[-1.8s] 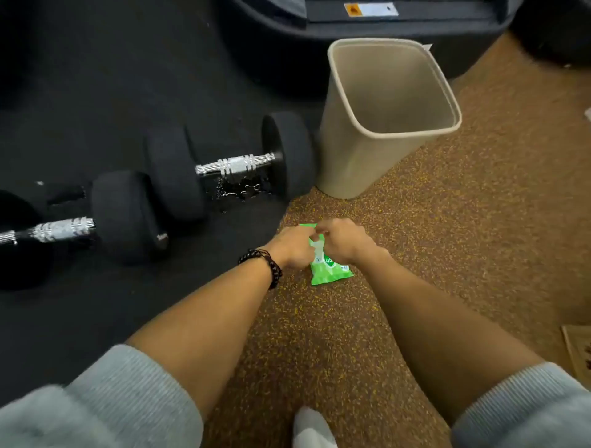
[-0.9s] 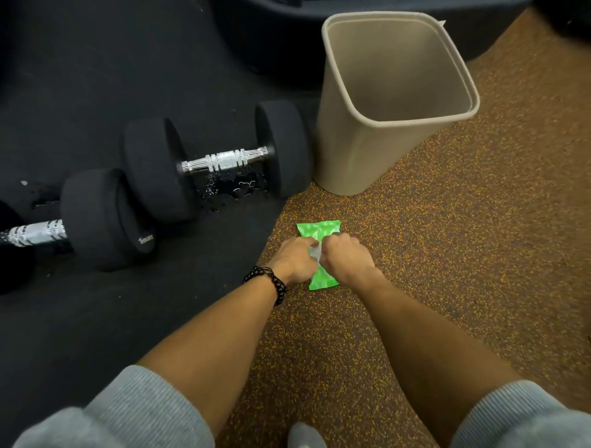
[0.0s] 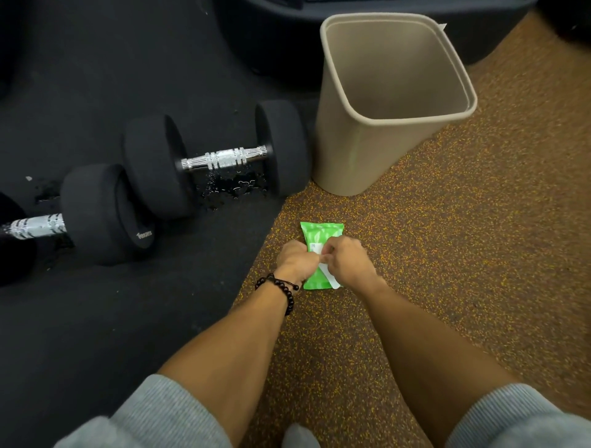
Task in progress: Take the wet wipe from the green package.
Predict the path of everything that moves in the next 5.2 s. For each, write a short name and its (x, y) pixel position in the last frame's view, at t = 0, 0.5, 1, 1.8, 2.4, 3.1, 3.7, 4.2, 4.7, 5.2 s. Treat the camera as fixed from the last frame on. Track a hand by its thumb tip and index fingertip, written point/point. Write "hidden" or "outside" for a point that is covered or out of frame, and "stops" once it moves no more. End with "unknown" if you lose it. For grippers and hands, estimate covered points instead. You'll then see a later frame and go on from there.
green wet wipe package: (321, 256) (320, 255) (302, 246) (305, 237) (304, 242) (294, 235) stops
white wet wipe: hidden hidden (297, 238) (304, 227) (311, 213) (187, 151) (60, 146) outside outside outside
left hand: (327, 259)/(314, 262) (318, 257)/(314, 260) (301, 246)/(296, 250) (300, 239)/(296, 241) (302, 247)/(297, 245) (165, 112)/(169, 129) outside/(13, 97) outside outside outside
right hand: (323, 260)/(323, 259) (332, 257)/(325, 257) (300, 244)/(303, 246) (308, 217)/(314, 224) (325, 190)/(332, 186) (170, 109)/(181, 115) (103, 143)/(61, 114) outside outside outside

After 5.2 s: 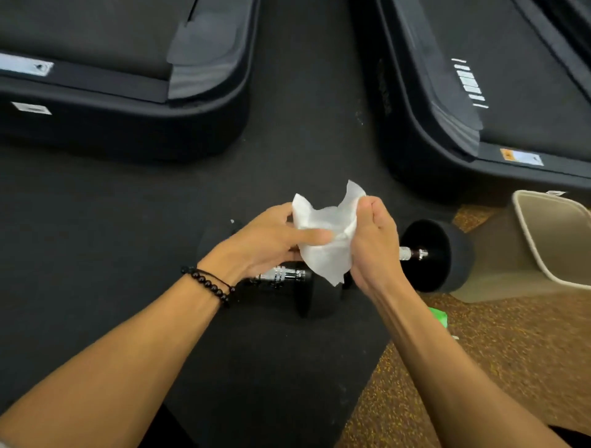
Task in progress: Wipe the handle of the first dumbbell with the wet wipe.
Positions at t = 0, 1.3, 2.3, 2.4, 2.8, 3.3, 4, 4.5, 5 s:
white wet wipe: (329, 233) (304, 222) (303, 225) (282, 203) (267, 264) (266, 267) stops
left hand: (332, 238)/(325, 225) (264, 199)/(267, 188) (225, 215)/(226, 211) (232, 226)/(232, 220) (232, 299)/(223, 226) (224, 307)/(223, 226) stops
right hand: (357, 201)/(349, 217) (328, 205)/(333, 196) (313, 204)/(303, 218) (285, 214)/(282, 224) (234, 278)/(240, 282) (252, 295)/(248, 287) (257, 291)/(247, 267) (246, 278)/(241, 268) (246, 277)/(246, 263)

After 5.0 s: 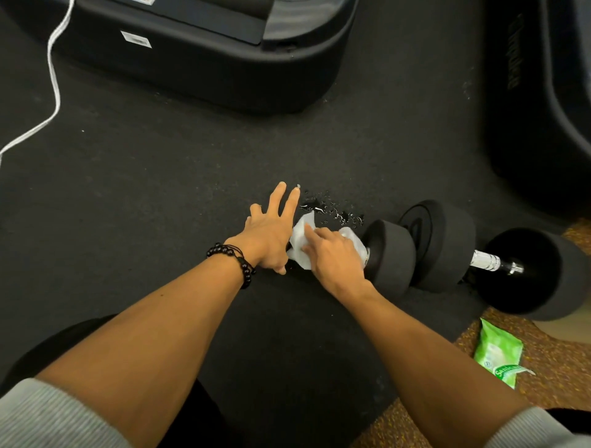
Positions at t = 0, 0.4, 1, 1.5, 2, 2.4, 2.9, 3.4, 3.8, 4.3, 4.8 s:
white wet wipe: (325, 243) (309, 236) (316, 243) (320, 246) (330, 248) (330, 246) (325, 250) (320, 246) (327, 249) (332, 248) (320, 273)
smaller black dumbbell with chrome handle: (329, 247) (329, 247) (329, 247) (329, 247) (329, 247) (329, 247) (329, 247) (329, 247) (329, 247) (326, 249) (320, 274)
left hand: (280, 270)/(294, 187) (280, 270)/(294, 188) (281, 271)/(293, 188) (282, 270)/(294, 187) (282, 271)/(294, 188) (282, 270)/(294, 188) (283, 270)/(295, 188) (282, 271)/(294, 187) (283, 271)/(294, 188) (283, 276)/(292, 197) (269, 278)/(278, 225)
right hand: (306, 247)/(307, 232) (315, 229)/(318, 244) (324, 239)/(332, 239) (332, 246)/(334, 243) (319, 278)/(343, 241) (324, 276)/(343, 236) (350, 257)/(344, 246) (341, 255)/(337, 238) (348, 255)/(340, 238) (344, 262)/(340, 246) (332, 283)/(327, 269)

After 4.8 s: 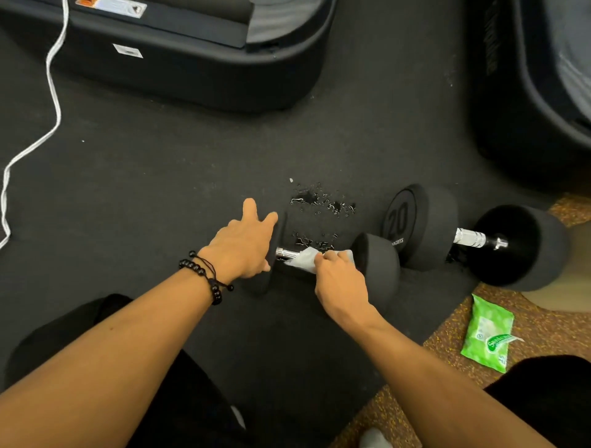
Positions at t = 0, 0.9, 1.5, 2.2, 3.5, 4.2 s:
white wet wipe: (314, 259) (301, 272) (308, 267) (317, 263) (317, 286) (314, 285)
smaller black dumbbell with chrome handle: (314, 260) (311, 274) stops
left hand: (266, 265)/(272, 216) (266, 297)/(276, 217) (267, 292)/(278, 215) stops
right hand: (326, 267)/(321, 254) (310, 280)/(305, 270) (303, 281)/(301, 268) (296, 283)/(293, 270) (306, 267)/(313, 265) (312, 278)/(305, 265)

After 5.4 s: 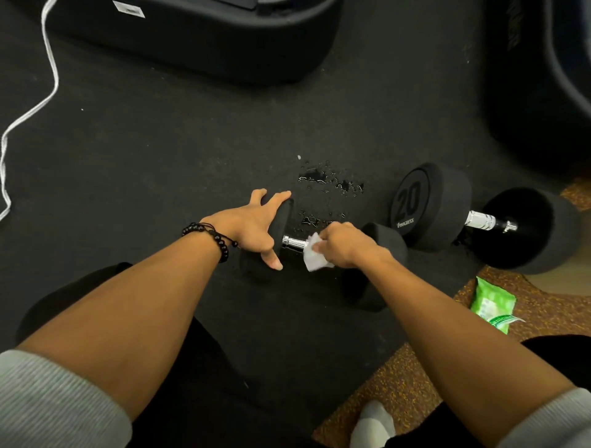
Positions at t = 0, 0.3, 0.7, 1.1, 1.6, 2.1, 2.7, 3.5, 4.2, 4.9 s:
white wet wipe: (316, 253) (294, 245) (334, 244) (319, 253) (305, 245) (301, 232) (329, 194) (332, 152) (323, 159) (316, 167)
smaller black dumbbell with chrome handle: (321, 249) (321, 249) (321, 249) (321, 249) (322, 245) (326, 235) (334, 200) (342, 165) stops
left hand: (276, 268)/(288, 191) (275, 267)/(289, 191) (277, 265)/(288, 189) (277, 265)/(288, 189) (278, 261)/(289, 186) (292, 224)/(288, 173) (296, 232)/(298, 146) (306, 133)/(306, 108) (303, 142)/(307, 109) (304, 141)/(307, 107)
right hand: (314, 247)/(323, 247) (293, 250)/(291, 232) (332, 254)/(325, 246) (326, 244)/(329, 237) (309, 251)/(306, 238) (312, 239)/(305, 222) (334, 205)/(327, 187) (332, 176)/(325, 146) (327, 165)/(324, 156) (331, 149)/(329, 153)

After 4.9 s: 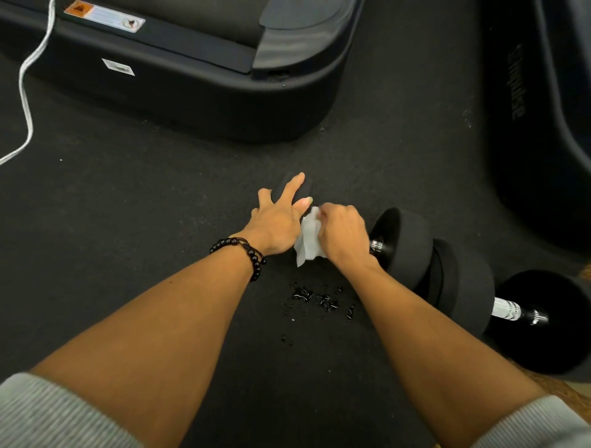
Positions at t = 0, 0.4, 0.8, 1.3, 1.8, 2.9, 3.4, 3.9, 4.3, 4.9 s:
white wet wipe: (309, 236) (307, 234) (302, 238) (313, 233) (350, 256) (327, 238) (334, 236) (321, 213) (325, 194) (313, 202)
left hand: (295, 210)/(301, 173) (294, 213)/(301, 173) (295, 210)/(302, 173) (293, 212)/(300, 173) (292, 210)/(301, 174) (292, 210)/(300, 172) (294, 201)/(303, 171) (298, 189)/(311, 170) (304, 184)/(306, 162) (303, 189)/(306, 165)
right hand: (327, 218)/(324, 221) (315, 215)/(317, 226) (308, 236)/(310, 223) (316, 222)/(321, 230) (372, 231)/(364, 228) (334, 240)/(333, 225) (347, 233)/(349, 229) (308, 241)/(304, 234) (315, 204)/(306, 212) (317, 202)/(309, 200)

